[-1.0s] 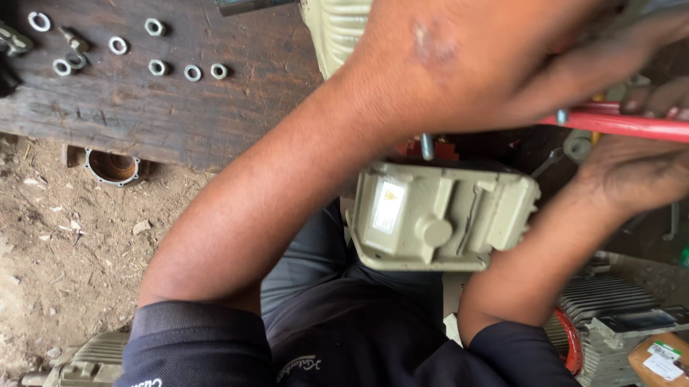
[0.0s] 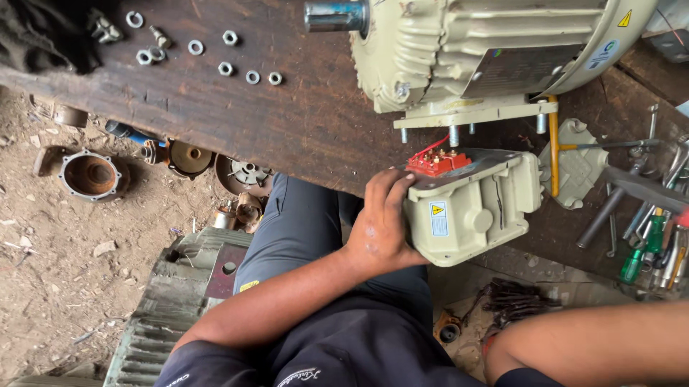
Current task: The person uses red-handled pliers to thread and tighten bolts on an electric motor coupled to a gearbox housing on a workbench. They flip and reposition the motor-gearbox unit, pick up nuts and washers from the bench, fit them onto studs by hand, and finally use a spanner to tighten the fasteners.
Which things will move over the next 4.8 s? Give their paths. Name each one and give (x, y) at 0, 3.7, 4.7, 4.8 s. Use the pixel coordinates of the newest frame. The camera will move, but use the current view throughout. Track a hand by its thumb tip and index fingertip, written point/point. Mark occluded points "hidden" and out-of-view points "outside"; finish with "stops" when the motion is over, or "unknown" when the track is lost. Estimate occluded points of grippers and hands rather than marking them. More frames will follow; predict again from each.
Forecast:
red-handled pliers: (662, 199) (468, 123) (459, 320) (476, 329)
beige box-shaped housing: (474, 210) (449, 209) stops
left hand: (438, 258)/(408, 174) (396, 161)/(373, 131) outside outside
right hand: outside (463, 111)/(495, 92) outside/(475, 336) outside/(486, 338)

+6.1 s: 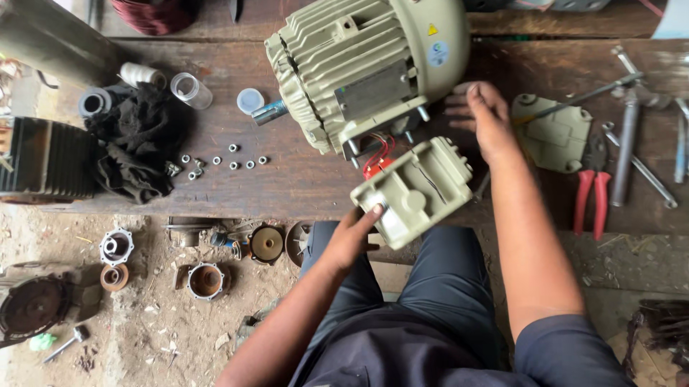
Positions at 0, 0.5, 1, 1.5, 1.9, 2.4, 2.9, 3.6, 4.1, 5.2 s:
beige box-shaped housing: (412, 193) (411, 193) (400, 188) (416, 187) (418, 186) (430, 194) (450, 206) (440, 194) (429, 192) (413, 169)
beige finned electric motor: (366, 65) (376, 78) (360, 67) stops
left hand: (376, 210)/(374, 205) (399, 214)/(385, 200) (390, 205)/(382, 189) (399, 202)/(389, 175) (397, 193)/(386, 165) (399, 190)/(388, 165) (400, 188)/(383, 161) (395, 173)/(383, 152) (393, 183)/(386, 165) (394, 189)/(390, 175)
right hand: (475, 88)/(466, 83) (466, 77)/(480, 59) (472, 177)/(438, 151) (477, 191)/(469, 157) (489, 190)/(480, 155) (509, 193)/(496, 158) (545, 211)/(528, 184) (519, 193)/(515, 160) (506, 191)/(500, 161) (476, 159)/(471, 132)

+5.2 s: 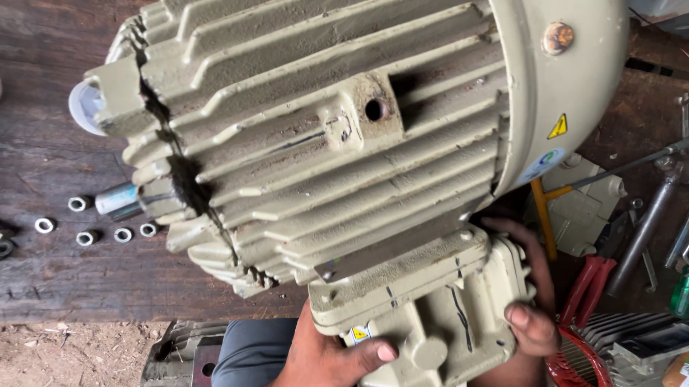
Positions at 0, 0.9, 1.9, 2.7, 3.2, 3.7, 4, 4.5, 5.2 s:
beige box-shaped housing: (425, 328) (400, 215) (403, 216) (397, 242) (384, 242) (385, 246) (377, 238) (343, 305) outside
beige finned electric motor: (361, 134) (361, 134) (361, 134) (374, 120) (363, 103) (371, 108) (363, 93) (354, 186) (401, 382)
left hand: (390, 352)/(369, 266) (332, 249)/(351, 213) (339, 230)/(334, 200) (317, 235)/(297, 210) (293, 218)/(289, 175) (290, 220)/(298, 177) (286, 225)/(291, 170) (253, 286)/(271, 214) outside/(322, 344)
right hand: (516, 311)/(495, 221) (513, 223)/(481, 172) (501, 252)/(489, 194) (493, 301)/(481, 160) (483, 306)/(459, 177) (474, 315)/(462, 190) (456, 266)/(448, 175) (420, 350)/(424, 270) outside

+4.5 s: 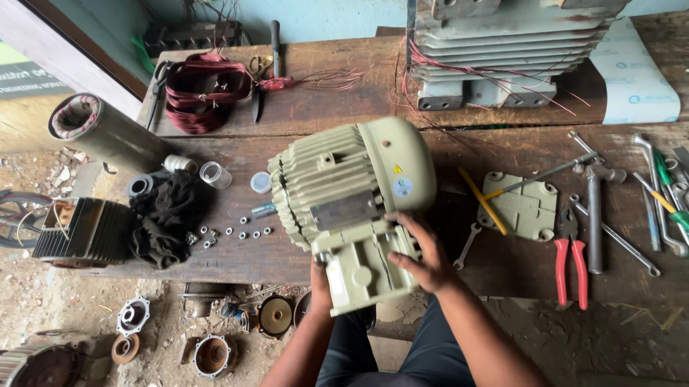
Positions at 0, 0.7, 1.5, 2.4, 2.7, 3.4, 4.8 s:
beige box-shaped housing: (364, 269) (358, 369) (348, 261) (344, 147) (341, 148) (355, 140) (350, 145)
beige finned electric motor: (351, 181) (367, 231) (367, 217) (371, 201) (367, 199) (371, 195) (350, 209)
left hand: (315, 264)/(330, 240) (300, 290)/(348, 281) (305, 234)/(332, 224) (295, 161)/(311, 181) (291, 161)/(284, 177) (308, 117)/(310, 118) (288, 186)/(276, 185)
right hand: (393, 258)/(390, 217) (404, 285)/(393, 263) (377, 156)/(371, 156) unknown

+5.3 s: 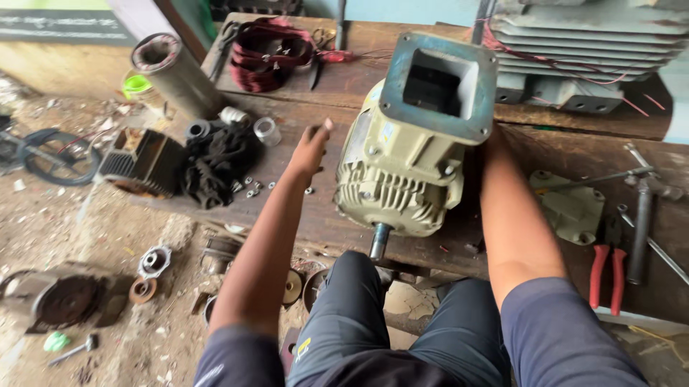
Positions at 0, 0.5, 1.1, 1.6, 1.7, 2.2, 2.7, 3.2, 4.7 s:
beige box-shaped housing: (428, 108) (420, 127) (434, 133) (436, 148) stops
beige finned electric motor: (396, 177) (390, 194) (400, 201) stops
small steel washer: (293, 195) (293, 195) (293, 195) (293, 195) (293, 195) (293, 195) (391, 287) (460, 204) hidden
left hand: (335, 126)/(333, 132) (351, 125)/(375, 132) (346, 146)/(371, 150) (315, 198)/(303, 189) (293, 204)/(283, 194) (296, 195)/(299, 191) (385, 300)/(386, 297) (396, 250)/(395, 239) (323, 216)/(320, 202)
right hand: (450, 79)/(446, 85) (449, 100)/(450, 100) (467, 99)/(470, 81) (522, 179)/(521, 132) (523, 182)/(520, 147) (536, 255)/(570, 225) (398, 309)/(395, 292) (468, 214)/(471, 210) (464, 208)/(477, 191)

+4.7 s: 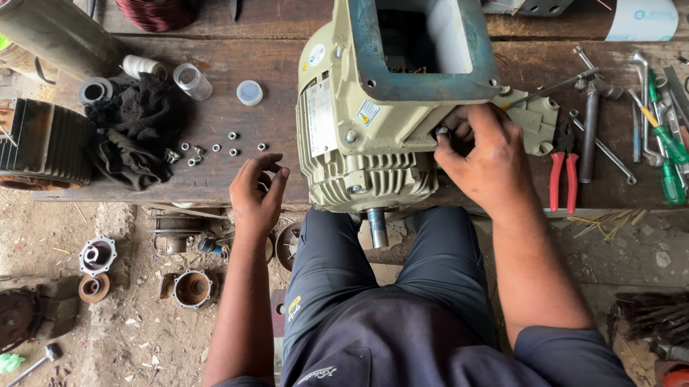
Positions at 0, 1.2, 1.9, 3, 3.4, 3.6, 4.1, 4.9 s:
steel hex nut: (442, 132) (492, 150) (476, 204) (497, 223) (484, 131) (447, 129) (464, 122) (469, 124)
left hand: (285, 170)/(278, 154) (392, 217)/(385, 195) (456, 210)/(465, 202) (371, 220)/(367, 208) (272, 198)/(269, 189) (258, 193)/(251, 184) (237, 166)/(225, 162) (217, 145)/(218, 142)
right hand: (441, 135)/(454, 114) (509, 154)/(495, 143) (480, 209)/(494, 198) (501, 237)/(493, 210) (483, 141)/(489, 115) (456, 137)/(460, 122) (472, 129)/(475, 121) (504, 146)/(516, 138)

